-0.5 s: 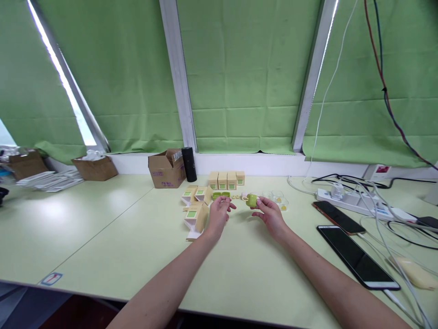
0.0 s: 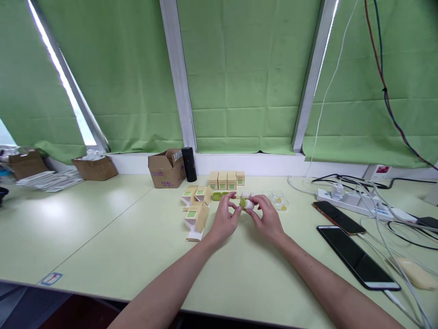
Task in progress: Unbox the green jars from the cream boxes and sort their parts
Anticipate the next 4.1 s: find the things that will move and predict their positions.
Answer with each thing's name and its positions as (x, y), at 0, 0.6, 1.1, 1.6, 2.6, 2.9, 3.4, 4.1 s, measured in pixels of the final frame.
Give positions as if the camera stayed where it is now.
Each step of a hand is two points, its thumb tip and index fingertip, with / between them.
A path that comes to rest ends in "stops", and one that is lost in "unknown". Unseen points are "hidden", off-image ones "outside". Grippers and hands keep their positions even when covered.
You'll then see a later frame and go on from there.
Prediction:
white inner cup: (249, 205) (246, 208) (246, 210) (245, 210) (259, 197) (258, 197) (260, 195) (254, 201)
left hand: (241, 206)/(238, 195) (244, 206)/(246, 201) (243, 211)/(248, 205) (241, 209)/(248, 207) (241, 211)/(240, 199) (238, 208)/(236, 195) stops
right hand: (249, 209)/(248, 201) (248, 212)/(242, 199) (247, 215)/(240, 204) (247, 213)/(241, 208) (263, 194)/(257, 197) (262, 195)/(257, 194) (260, 199)/(259, 188) (261, 205)/(254, 201)

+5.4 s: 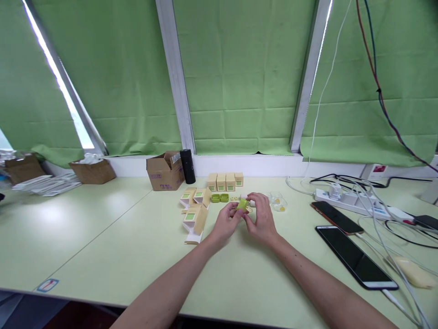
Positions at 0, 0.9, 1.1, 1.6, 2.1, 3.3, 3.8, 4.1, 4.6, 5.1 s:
left hand: (245, 208)/(244, 207) (239, 210)/(241, 205) (240, 210)/(241, 207) (237, 209)/(239, 209) (237, 211)/(239, 211) (238, 211)/(238, 201) (242, 214)/(240, 200) stops
right hand: (246, 213)/(246, 200) (246, 215)/(246, 202) (246, 215)/(245, 202) (246, 216)/(244, 203) (245, 218)/(243, 206) (245, 212)/(244, 200) (246, 214)/(243, 199) (248, 214)/(243, 203) (250, 213)/(241, 206) (250, 212)/(241, 212)

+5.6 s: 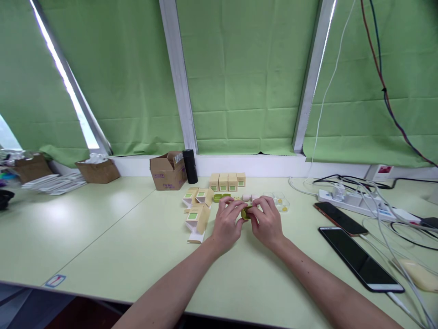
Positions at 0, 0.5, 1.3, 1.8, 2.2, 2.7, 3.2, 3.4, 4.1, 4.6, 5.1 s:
green jar shell: (246, 213) (245, 212) (244, 210) (231, 198) (225, 195) (225, 194) (229, 197) (230, 198) (228, 195) (227, 205) (227, 204)
small gold ring: hidden hidden hidden (247, 210) (240, 202) stops
left hand: (241, 215)/(249, 205) (242, 214)/(248, 204) (240, 214)/(246, 202) (230, 205)/(229, 193) (226, 201)/(219, 190) (225, 199)/(221, 194) (227, 195)/(227, 201) (227, 197)/(227, 203) (224, 200)/(227, 203) (221, 206)/(222, 211) (224, 206)/(225, 208)
right hand: (254, 210)/(247, 213) (252, 211)/(247, 215) (252, 211)/(247, 215) (252, 209)/(248, 212) (247, 204)/(242, 207) (242, 201)/(239, 203) (246, 216)/(242, 218) (246, 221)/(243, 222) stops

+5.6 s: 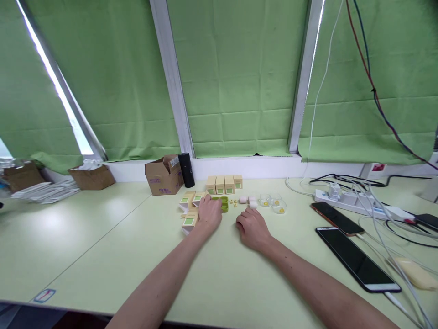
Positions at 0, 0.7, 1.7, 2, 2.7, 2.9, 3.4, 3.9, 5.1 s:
cream box with green label: (238, 182) (238, 182) (243, 180) (241, 199) (243, 219) (242, 220) (241, 217) stops
left hand: (220, 209)/(221, 209) (231, 226)/(235, 228) (237, 230)/(240, 234) (225, 213)/(229, 212) (227, 227)/(232, 209) (223, 226)/(228, 212) (236, 226)/(231, 206) (241, 226)/(236, 212) (235, 223)/(240, 212)
right hand: (240, 223)/(240, 227) (244, 187)/(240, 182) (248, 180)/(246, 173) (245, 201)/(243, 188) (253, 221)/(250, 207) (256, 216)/(252, 209) (259, 215)/(254, 210) (254, 212)/(252, 207) (245, 221)/(248, 202)

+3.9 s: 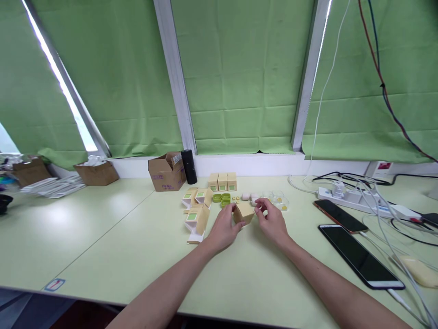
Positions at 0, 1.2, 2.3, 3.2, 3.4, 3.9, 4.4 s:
green jar with clear cover: hidden hidden hidden (239, 211) (240, 212) (247, 214) (248, 207)
left hand: (244, 222)/(239, 208) (238, 219)/(242, 208) (232, 221)/(242, 203) (233, 221)/(238, 200) (233, 222)/(238, 200) (238, 223)/(247, 206) (234, 219)/(240, 199)
right hand: (257, 208)/(254, 203) (248, 217)/(251, 199) (264, 211)/(252, 204) (255, 215)/(246, 209) (254, 219)/(243, 211) (248, 213)/(248, 217) (256, 203)/(256, 206)

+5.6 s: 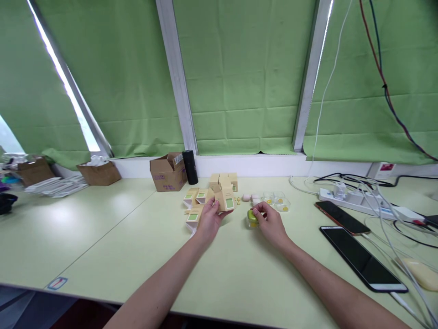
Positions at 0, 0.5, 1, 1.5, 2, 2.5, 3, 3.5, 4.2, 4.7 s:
cream box with green label: (223, 196) (228, 199) (240, 209) (245, 204) (244, 205) (242, 206) (244, 206) (246, 206) (246, 208) (247, 210)
left hand: (219, 199)/(221, 195) (224, 203)/(229, 199) (232, 206)/(235, 200) (240, 215)/(240, 199) (242, 217)/(240, 199) (243, 220)/(238, 200) (244, 217)/(237, 202) (239, 215)/(239, 203) (248, 223)/(236, 201) (239, 210)/(242, 211)
right hand: (254, 208)/(254, 213) (252, 211)/(250, 211) (246, 213)/(245, 207) (252, 205)/(251, 203) (249, 207)/(252, 203) (247, 209)/(249, 203) (250, 207)/(250, 203) (252, 204)/(254, 203) (250, 206)/(248, 207) (251, 205)/(250, 205)

